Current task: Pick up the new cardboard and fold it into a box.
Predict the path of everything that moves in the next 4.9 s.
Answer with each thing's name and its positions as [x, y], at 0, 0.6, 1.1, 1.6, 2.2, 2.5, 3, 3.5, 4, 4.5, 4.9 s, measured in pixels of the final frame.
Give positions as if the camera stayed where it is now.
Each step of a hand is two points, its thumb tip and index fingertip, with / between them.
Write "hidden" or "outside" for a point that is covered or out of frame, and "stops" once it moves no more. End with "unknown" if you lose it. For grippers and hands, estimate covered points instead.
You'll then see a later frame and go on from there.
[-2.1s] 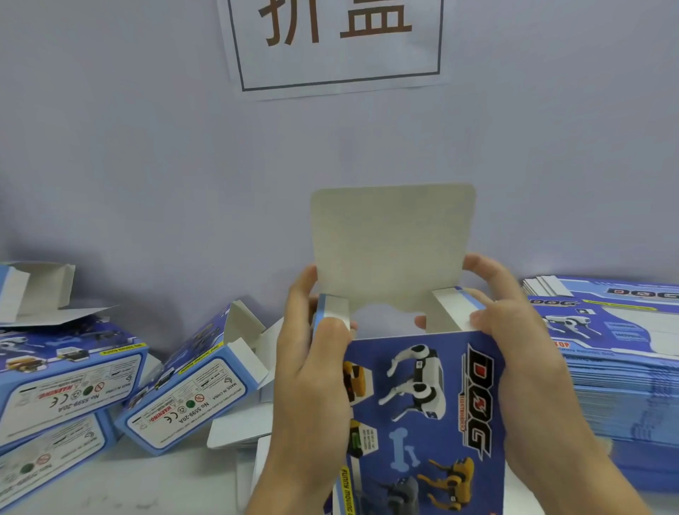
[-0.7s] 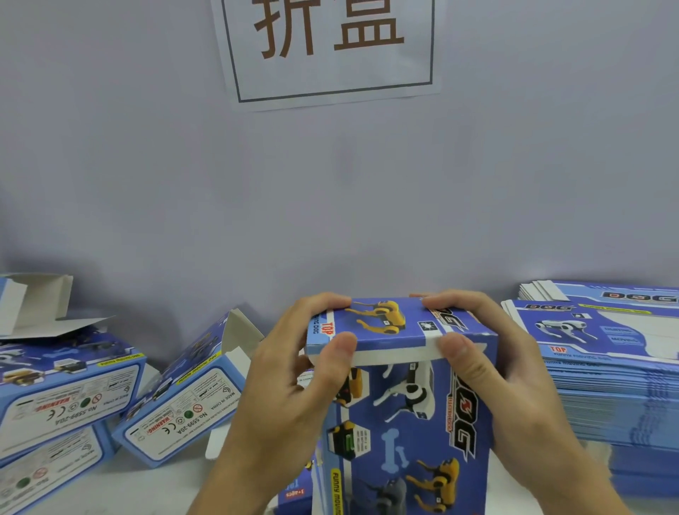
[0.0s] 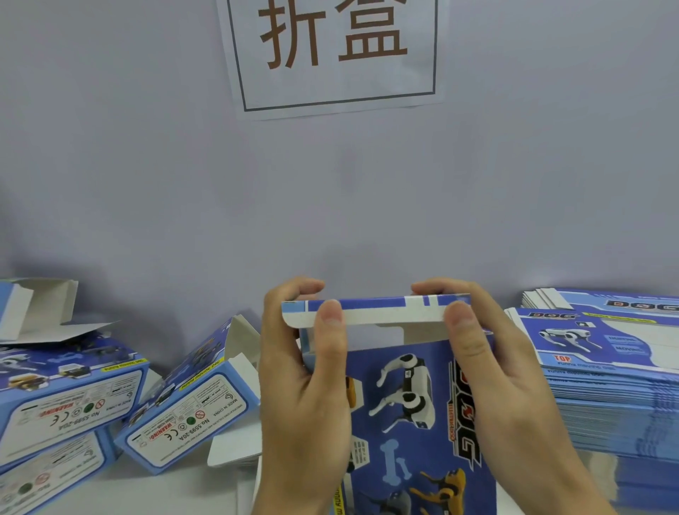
blue robot dog toy box: [405, 425] [395, 427] [396, 425] [402, 424] [328, 335] [305, 312] [381, 419] [395, 443] [408, 465] [402, 460] [403, 447]
left hand: [337, 314]/[333, 292] [347, 330]/[346, 295] [346, 351]/[363, 331] [397, 368]/[381, 335] [221, 302]/[230, 289] [207, 332]/[226, 328] [316, 321]/[304, 294] [344, 340]/[348, 310] [346, 338]/[334, 291] [354, 354]/[350, 325] [398, 437]/[383, 352]
right hand: [461, 298]/[416, 290] [459, 337]/[434, 329] [466, 344]/[444, 331] [452, 353]/[444, 347] [475, 313]/[471, 293] [357, 361]/[365, 392] [424, 397]/[432, 302] [407, 354]/[416, 307] [444, 350]/[427, 295] [430, 354]/[421, 331] [493, 337]/[457, 312]

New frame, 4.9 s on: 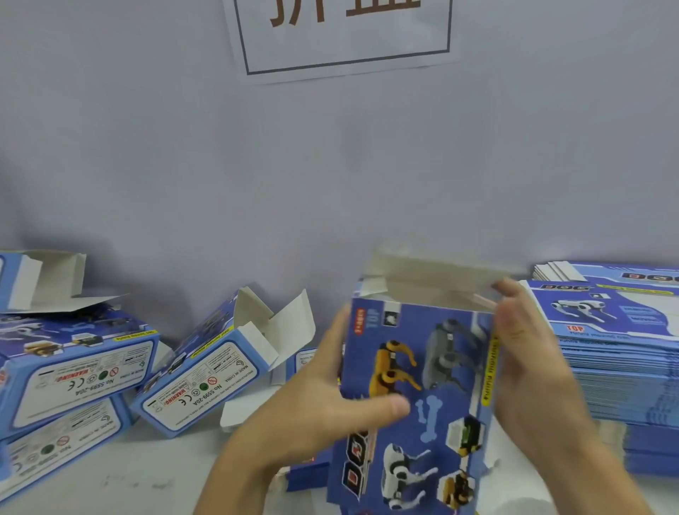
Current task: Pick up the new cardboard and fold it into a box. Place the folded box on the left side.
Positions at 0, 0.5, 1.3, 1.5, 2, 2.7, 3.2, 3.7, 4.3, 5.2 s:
blue robot dog toy box: [302, 366] [302, 366] [369, 400] [369, 402] [370, 406] [398, 288] [444, 325] [451, 334] [425, 352] [431, 387]
left hand: [409, 400]/[393, 320] [309, 324]/[283, 288] [416, 445]/[397, 405] [410, 457]/[389, 384] [409, 458]/[394, 395] [400, 321]/[400, 332] [377, 291]/[367, 285] [403, 313]/[371, 278] [408, 294]/[352, 246] [406, 279]/[376, 292]
right hand: [509, 299]/[471, 278] [492, 306]/[465, 285] [450, 345]/[438, 338] [449, 346]/[439, 338] [449, 346]/[436, 338] [421, 290]/[397, 286] [535, 349]/[480, 284] [567, 348]/[480, 283] [449, 307]/[427, 257] [440, 286]/[440, 281]

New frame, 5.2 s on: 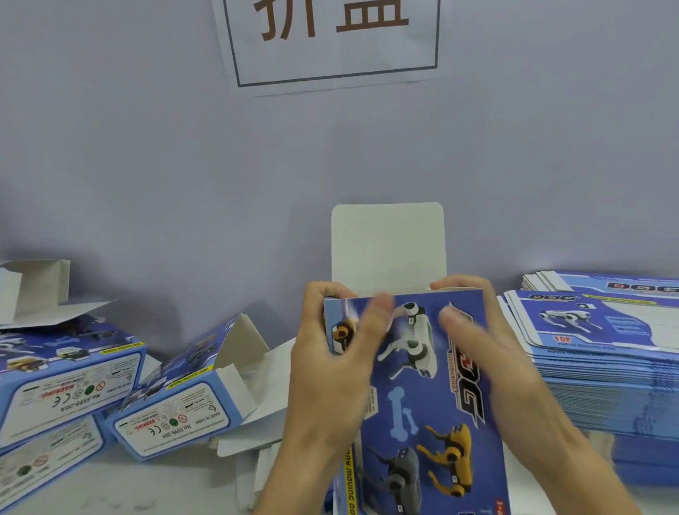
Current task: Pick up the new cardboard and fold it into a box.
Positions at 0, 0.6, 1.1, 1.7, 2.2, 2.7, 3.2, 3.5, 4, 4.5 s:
blue robot dog toy box: [419, 404] [421, 413] [420, 407] [418, 406] [418, 402] [405, 403] [413, 406] [409, 405] [408, 411] [417, 411]
left hand: [394, 294]/[364, 306] [352, 307]/[360, 263] [349, 289]/[360, 298] [373, 305]/[371, 295] [346, 272]/[355, 272] [308, 271]/[339, 279] [348, 290]/[354, 288] [350, 288]/[351, 289] [344, 299]/[358, 281] [398, 319]/[387, 307]
right hand: [428, 299]/[428, 294] [459, 314]/[428, 283] [488, 280]/[452, 301] [466, 304]/[438, 297] [464, 286]/[421, 280] [477, 285]/[427, 267] [460, 287]/[425, 286] [443, 278]/[430, 287] [453, 302]/[428, 306] [430, 320]/[437, 317]

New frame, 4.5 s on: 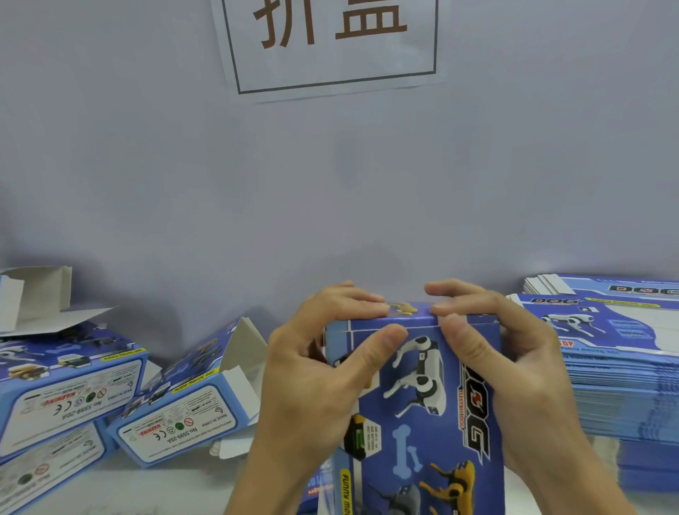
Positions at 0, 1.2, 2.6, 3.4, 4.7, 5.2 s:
blue robot dog toy box: [419, 419] [425, 310] [404, 438] [404, 424] [420, 432] [414, 435]
left hand: [399, 326]/[388, 313] [396, 387]/[391, 363] [317, 311]/[345, 323] [372, 309]/[371, 313] [370, 319]/[387, 320] [396, 336]/[385, 320]
right hand: [432, 327]/[438, 323] [451, 306]/[512, 261] [428, 314]/[416, 331] [451, 319]/[428, 313] [468, 347]/[441, 346] [452, 346]/[422, 336]

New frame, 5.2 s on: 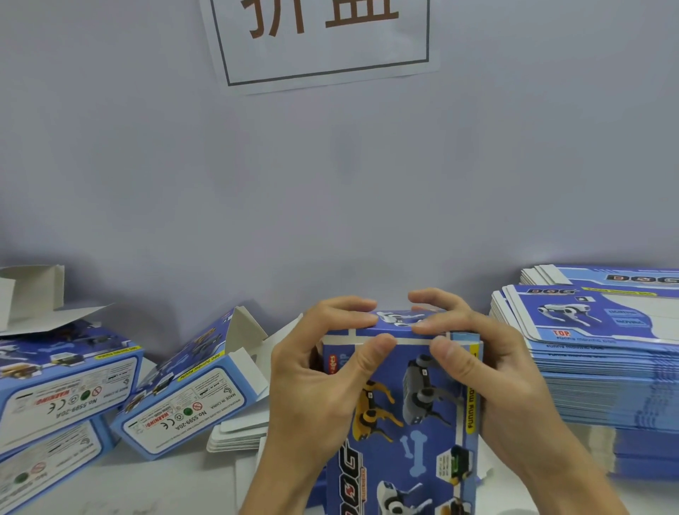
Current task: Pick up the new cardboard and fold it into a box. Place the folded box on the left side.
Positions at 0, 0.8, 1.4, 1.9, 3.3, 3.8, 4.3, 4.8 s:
blue robot dog toy box: [405, 427] [407, 426] [421, 418] [417, 435] [406, 456] [434, 345] hidden hidden
blue robot dog toy box: [302, 456] [302, 456] [302, 456] [302, 456] [302, 456] [302, 456] [302, 456] [351, 413]
left hand: [386, 327]/[377, 312] [386, 334]/[386, 325] [379, 349]/[373, 305] [386, 373]/[383, 327] [276, 279]/[302, 321] [418, 392]/[410, 356] [395, 440]/[387, 391] [398, 445]/[373, 430]
right hand: [444, 337]/[414, 327] [450, 326]/[423, 329] [424, 346]/[418, 268] [399, 379]/[398, 286] [388, 393]/[391, 289] [591, 276]/[542, 250] [451, 344]/[433, 335] [439, 363]/[429, 364]

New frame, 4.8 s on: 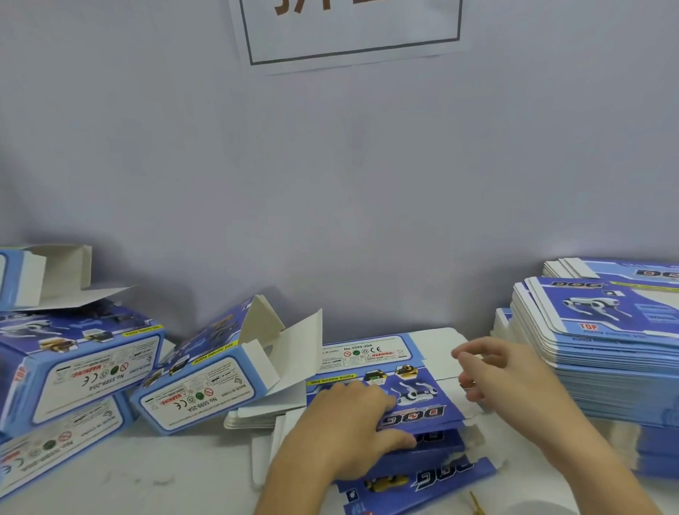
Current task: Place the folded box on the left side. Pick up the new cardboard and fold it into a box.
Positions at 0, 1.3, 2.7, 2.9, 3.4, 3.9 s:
blue robot dog toy box: [377, 395] [481, 426] [466, 445] [509, 509] hidden hidden
left hand: [414, 431]/[388, 416] [397, 291]/[374, 280] [440, 294]/[364, 211] [445, 306]/[389, 234] [343, 313]/[351, 351] [334, 337]/[348, 299]
right hand: [459, 352]/[448, 353] [560, 356]/[506, 285] [456, 303]/[530, 207] [454, 318]/[501, 230] [490, 307]/[451, 322] [495, 332]/[470, 288]

